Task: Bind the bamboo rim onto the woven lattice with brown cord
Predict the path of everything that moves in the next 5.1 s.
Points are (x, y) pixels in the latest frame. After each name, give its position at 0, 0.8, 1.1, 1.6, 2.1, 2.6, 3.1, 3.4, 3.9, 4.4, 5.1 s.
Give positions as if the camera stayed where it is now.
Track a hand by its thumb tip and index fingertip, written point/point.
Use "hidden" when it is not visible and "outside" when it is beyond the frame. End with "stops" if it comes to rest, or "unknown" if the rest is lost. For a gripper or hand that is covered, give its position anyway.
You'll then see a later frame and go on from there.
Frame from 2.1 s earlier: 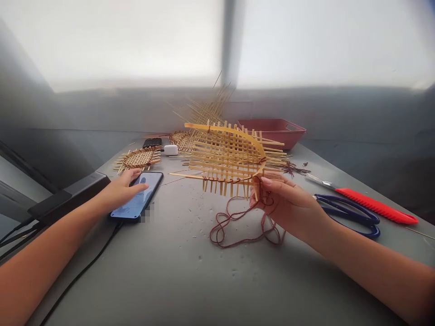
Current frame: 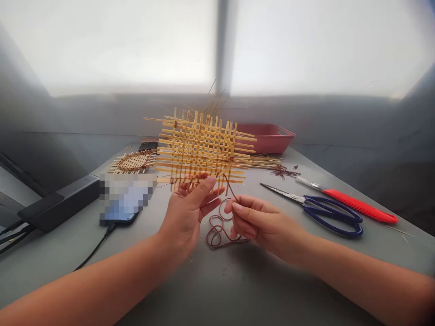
woven bamboo lattice with curved rim: (200, 149) (218, 163) (218, 166) (226, 173) (195, 151) (204, 150) (208, 154) (209, 154) (208, 157) (201, 160) (207, 156)
brown cord: (224, 226) (239, 228) (239, 235) (245, 237) (236, 230) (242, 232) (242, 231) (242, 231) (241, 231) (228, 233) (222, 234)
left hand: (219, 177)/(208, 179) (219, 182)/(209, 184) (223, 186)/(213, 187) (234, 196)/(224, 191) (213, 177)/(202, 180) (216, 178)/(208, 179) (219, 181)/(210, 183) (218, 182)/(211, 185) (217, 182)/(210, 185) (213, 179)/(205, 182) (220, 185)/(215, 186)
right hand: (230, 204)/(227, 214) (258, 200)/(240, 202) (246, 201)/(234, 201) (253, 205)/(249, 218) (239, 291)/(239, 264) (254, 199)/(253, 200) (280, 217)/(279, 221) (270, 208)/(270, 209) (266, 209)/(268, 212) (253, 196)/(244, 202) (250, 196)/(248, 184)

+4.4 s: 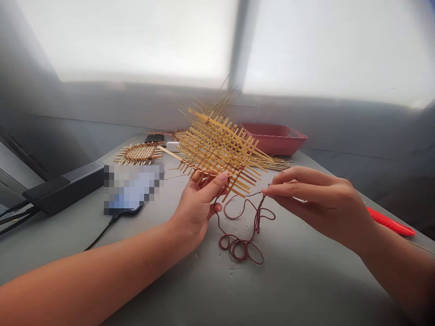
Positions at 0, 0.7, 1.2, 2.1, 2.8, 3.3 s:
woven bamboo lattice with curved rim: (219, 152) (226, 148) (236, 162) (254, 174) (251, 172) (226, 145)
brown cord: (245, 231) (244, 231) (244, 240) (249, 245) (245, 235) (243, 233)
left hand: (232, 173)/(221, 176) (240, 180)/(231, 181) (255, 197)/(245, 194) (263, 209)/(259, 197) (247, 190)/(246, 184) (241, 175)/(232, 179)
right hand: (275, 194)/(265, 200) (279, 193)/(274, 179) (273, 200)/(263, 201) (273, 202)/(271, 208) (268, 225)/(251, 212) (274, 199)/(269, 204)

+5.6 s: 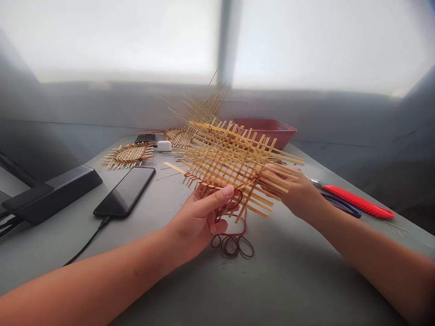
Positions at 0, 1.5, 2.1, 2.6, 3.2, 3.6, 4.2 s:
woven bamboo lattice with curved rim: (228, 165) (230, 165) (226, 165) (227, 165) (226, 166) (225, 171) (241, 147)
brown cord: (234, 235) (223, 222) (229, 200) (232, 198) (233, 194) (279, 200) (280, 186)
left hand: (237, 188)/(230, 190) (234, 185)/(226, 187) (233, 184)/(226, 187) (235, 186)/(228, 188) (233, 182)/(227, 185) (239, 188)/(233, 191) (224, 178)/(220, 180)
right hand: (255, 170)/(254, 181) (274, 146)/(272, 166) (257, 165)/(266, 174) (257, 165)/(270, 175) (261, 177)/(263, 178) (258, 182)/(267, 193) (260, 168)/(280, 182)

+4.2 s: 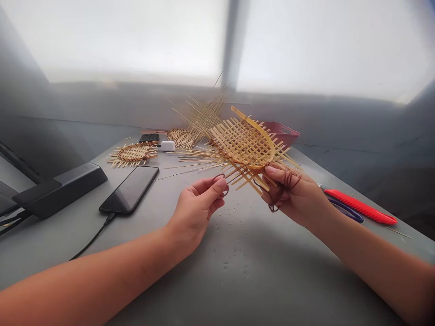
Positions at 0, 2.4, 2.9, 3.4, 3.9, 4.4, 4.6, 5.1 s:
woven bamboo lattice with curved rim: (245, 149) (247, 159) (243, 157) (244, 164) (239, 163) (226, 157) (223, 157) (207, 158)
brown cord: (282, 188) (266, 206) (265, 208) (264, 211) (274, 226) (268, 216) (262, 216) (262, 214)
left hand: (228, 178)/(224, 181) (240, 184)/(234, 184) (237, 185)/(230, 182) (232, 181)/(227, 184) (225, 174)/(220, 179) (232, 183)/(225, 180) (231, 184)/(229, 182) (219, 174)/(212, 173)
right hand: (263, 170)/(283, 184) (251, 197)/(259, 189) unknown

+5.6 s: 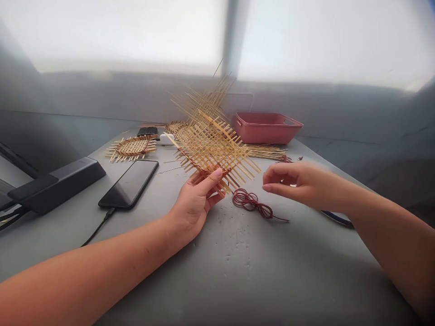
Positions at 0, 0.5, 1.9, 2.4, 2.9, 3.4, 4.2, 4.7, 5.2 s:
woven bamboo lattice with curved rim: (212, 152) (212, 152) (212, 153) (212, 153) (212, 153) (211, 149) (234, 149) (241, 151) (245, 153)
brown cord: (253, 204) (253, 204) (253, 204) (253, 204) (253, 204) (249, 205) (254, 213) (255, 216) (257, 218)
left hand: (226, 168)/(220, 169) (226, 169)/(220, 169) (224, 169)/(220, 169) (225, 169)/(219, 169) (224, 169)/(218, 169) (221, 166)/(217, 167) (239, 174)/(240, 171) (240, 176)/(243, 173) (243, 179)/(248, 175)
right hand: (262, 188)/(267, 191) (262, 192)/(264, 197) (260, 186)/(280, 189) (266, 177)/(273, 184) (263, 201)/(290, 199) (274, 212)/(276, 211) (255, 185)/(258, 187) (257, 178)/(268, 185) (258, 181)/(273, 198)

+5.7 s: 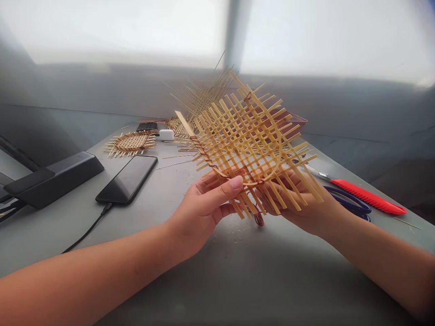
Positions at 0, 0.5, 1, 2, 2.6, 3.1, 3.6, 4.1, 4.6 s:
woven bamboo lattice with curved rim: (249, 147) (249, 148) (248, 148) (250, 147) (251, 147) (247, 149) (240, 154) (228, 156) (231, 162)
brown cord: (258, 216) (257, 217) (257, 217) hidden (259, 218) (257, 216) (255, 215) (250, 209) (253, 213)
left hand: (245, 178)/(251, 175) (248, 179)/(252, 175) (247, 178)/(254, 175) (250, 180)/(255, 177) (251, 180)/(255, 176) (250, 179)/(257, 174) (243, 176)/(251, 172) (235, 174)/(234, 173) (247, 182)/(246, 178)
right hand: (256, 184)/(265, 191) (255, 184)/(264, 194) (257, 182)/(273, 196) unknown

